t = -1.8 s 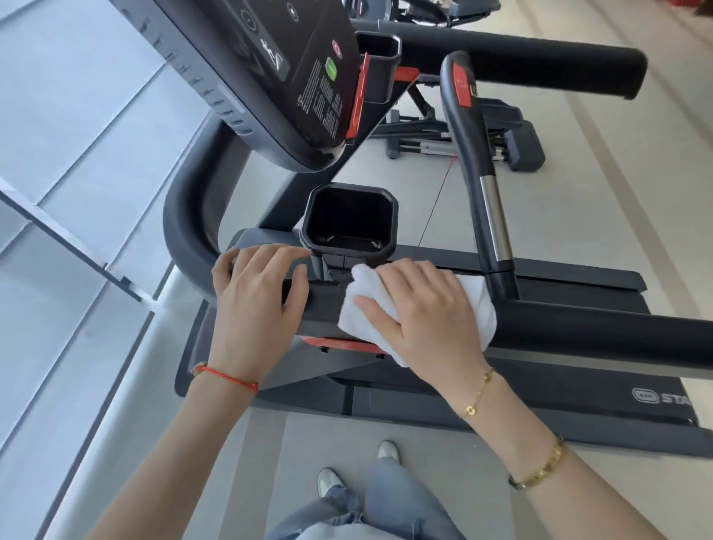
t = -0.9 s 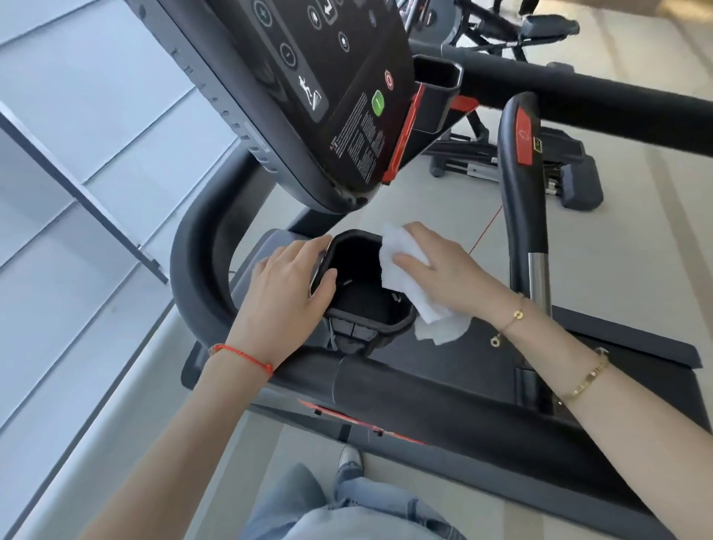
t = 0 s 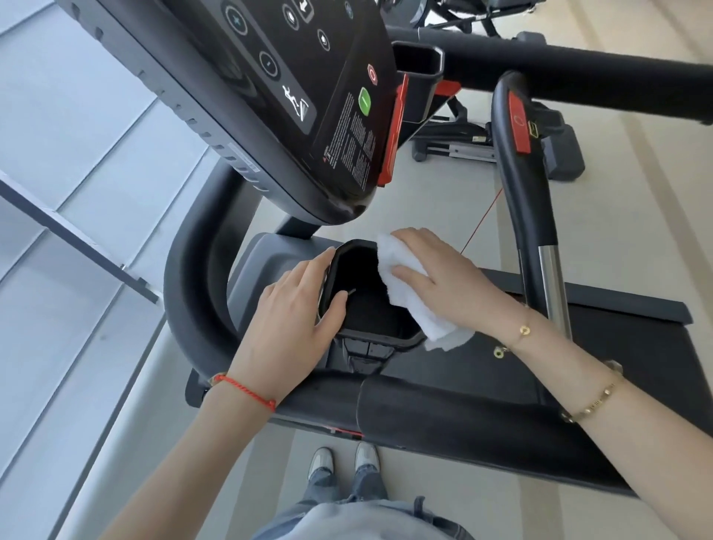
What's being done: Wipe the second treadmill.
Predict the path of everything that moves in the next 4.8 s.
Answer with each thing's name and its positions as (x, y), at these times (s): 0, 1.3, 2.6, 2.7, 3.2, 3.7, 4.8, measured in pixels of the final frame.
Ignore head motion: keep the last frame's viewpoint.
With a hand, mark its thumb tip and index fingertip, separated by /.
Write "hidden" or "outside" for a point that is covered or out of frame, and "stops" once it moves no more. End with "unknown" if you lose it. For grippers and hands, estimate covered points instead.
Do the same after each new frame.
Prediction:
white cleaning cloth: (417, 292) (397, 278) (404, 281) (383, 278) (423, 317) (425, 306) (380, 336)
left hand: (343, 293)/(334, 250) (343, 292)/(335, 247) (341, 292)/(331, 251) (340, 292)/(332, 251) (340, 291)/(331, 247) (339, 294)/(331, 251) (313, 296)/(324, 272)
right hand: (393, 259)/(388, 235) (359, 251)/(345, 227) (368, 252)/(362, 232) (353, 252)/(343, 233) (407, 287)/(429, 265) (417, 271)/(412, 234) (327, 336)/(364, 332)

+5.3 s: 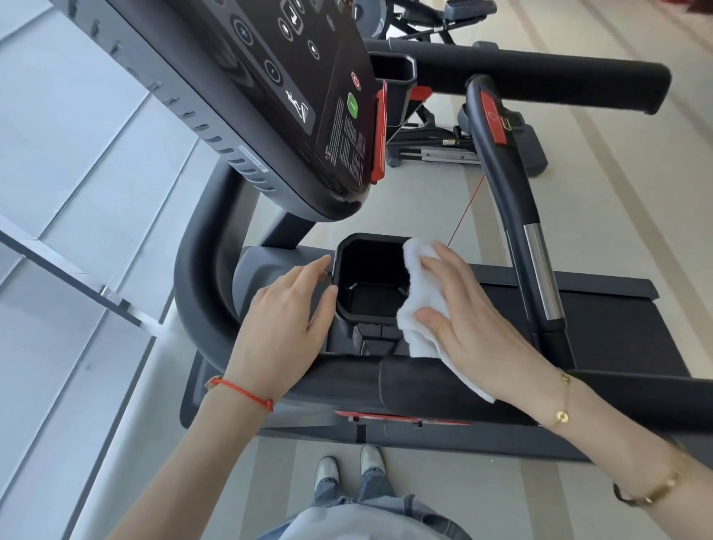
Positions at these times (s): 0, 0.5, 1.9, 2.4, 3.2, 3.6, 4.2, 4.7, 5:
white cleaning cloth: (430, 312) (426, 298) (396, 271) (420, 289) (383, 271) (390, 270) (417, 284) (435, 312) (406, 308)
left hand: (331, 287)/(330, 256) (349, 281)/(330, 239) (351, 282)/(337, 239) (350, 283)/(335, 241) (351, 283)/(337, 239) (350, 280)/(338, 235) (350, 284)/(335, 241) (341, 278)/(336, 244) (313, 283)/(322, 260)
right hand: (421, 302)/(419, 257) (407, 281)/(416, 238) (369, 244)/(362, 228) (405, 250)/(411, 236) (355, 248)/(343, 234) (357, 244)/(353, 230) (401, 245)/(406, 232) (434, 298)/(423, 253) (364, 327)/(375, 331)

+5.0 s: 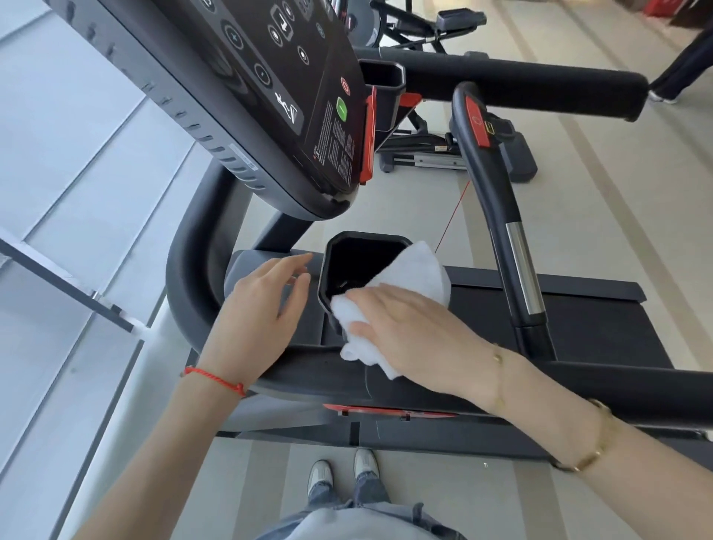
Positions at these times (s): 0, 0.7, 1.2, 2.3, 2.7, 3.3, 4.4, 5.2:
white cleaning cloth: (392, 301) (386, 304) (398, 283) (369, 262) (365, 261) (363, 261) (401, 293) (374, 259)
left hand: (302, 277)/(310, 256) (312, 286)/(321, 265) (337, 275)/(323, 243) (336, 277)/(323, 241) (337, 278)/(324, 242) (336, 278)/(323, 242) (336, 277)/(323, 241) (337, 275)/(327, 235)
right hand: (350, 320)/(362, 323) (348, 313)/(371, 314) (385, 260)/(400, 214) (358, 243)/(345, 225) (348, 244)/(347, 224) (354, 245)/(351, 230) (394, 279)/(410, 244) (348, 246)/(336, 237)

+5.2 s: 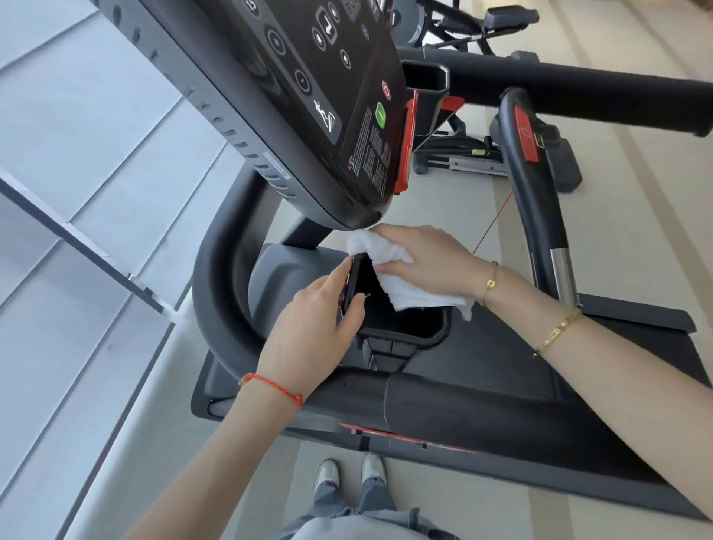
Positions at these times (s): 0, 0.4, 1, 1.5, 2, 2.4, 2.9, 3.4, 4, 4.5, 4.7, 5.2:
white cleaning cloth: (401, 276) (428, 283) (429, 308) (428, 314) (416, 325) (419, 323) (424, 298) (423, 287) (413, 245) (413, 268) (398, 256) (438, 302)
left hand: (361, 292)/(354, 249) (361, 291)/(352, 248) (361, 295)/(351, 252) (343, 285)/(350, 259) (335, 292)/(343, 270) (339, 291)/(346, 270) (355, 286)/(351, 253) (358, 291)/(351, 252) (359, 292)/(353, 251) (358, 292)/(353, 251) (358, 292)/(354, 253) (350, 289)/(351, 260)
right hand: (375, 261)/(363, 250) (398, 267)/(403, 259) (415, 285)/(436, 250) (427, 338)/(400, 289) (396, 362)/(386, 341) (376, 351)/(395, 346) (425, 281)/(431, 257) (412, 266)/(404, 234) (408, 239)/(420, 221) (407, 271)/(409, 244) (391, 259)/(399, 242) (447, 311)/(432, 260)

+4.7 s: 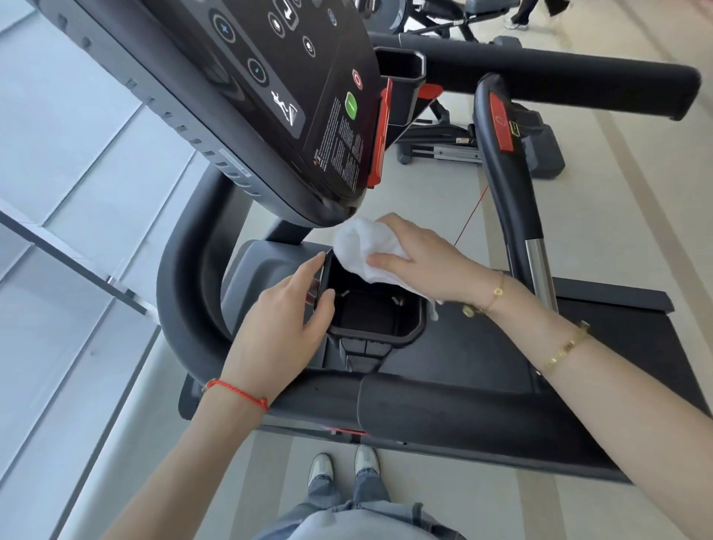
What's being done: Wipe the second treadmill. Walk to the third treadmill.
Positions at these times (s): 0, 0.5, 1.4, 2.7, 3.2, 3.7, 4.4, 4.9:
white cleaning cloth: (373, 252) (413, 299) (331, 391) (705, 456) outside outside outside hidden
left hand: (331, 291)/(327, 251) (322, 289)/(324, 258) (247, 359)/(274, 347) (602, 435)/(605, 407) outside outside outside unknown
right hand: (366, 256)/(375, 237) (421, 308)/(406, 256) (268, 415)/(284, 361) (670, 461)/(674, 415) outside outside outside unknown

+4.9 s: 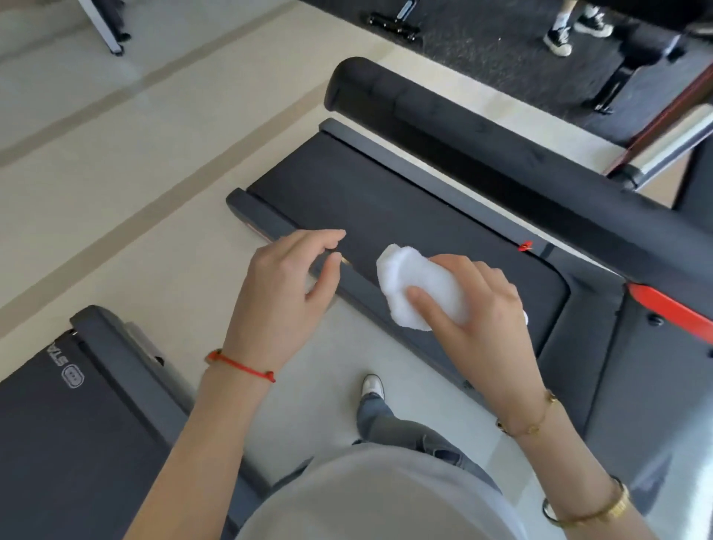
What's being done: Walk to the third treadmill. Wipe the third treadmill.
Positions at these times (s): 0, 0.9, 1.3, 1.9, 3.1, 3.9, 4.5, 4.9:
white cleaning cloth: (423, 289) (477, 131) (465, 118) (391, 82) (401, 87) (482, 129) (606, 196) (669, 227)
left hand: (329, 256)/(340, 236) (387, 71)/(399, 60) (355, 58)/(368, 56) (337, 55)/(350, 54) (336, 65)/(351, 54) (392, 78)/(405, 77) (504, 132)/(513, 133) (595, 178)/(603, 180)
right hand: (418, 289)/(425, 270) (450, 100)/(473, 115) (452, 91)/(460, 110) (382, 54)/(391, 77) (384, 72)/(405, 76) (470, 110)/(485, 111) (590, 174)/(605, 171) (662, 195)/(658, 212)

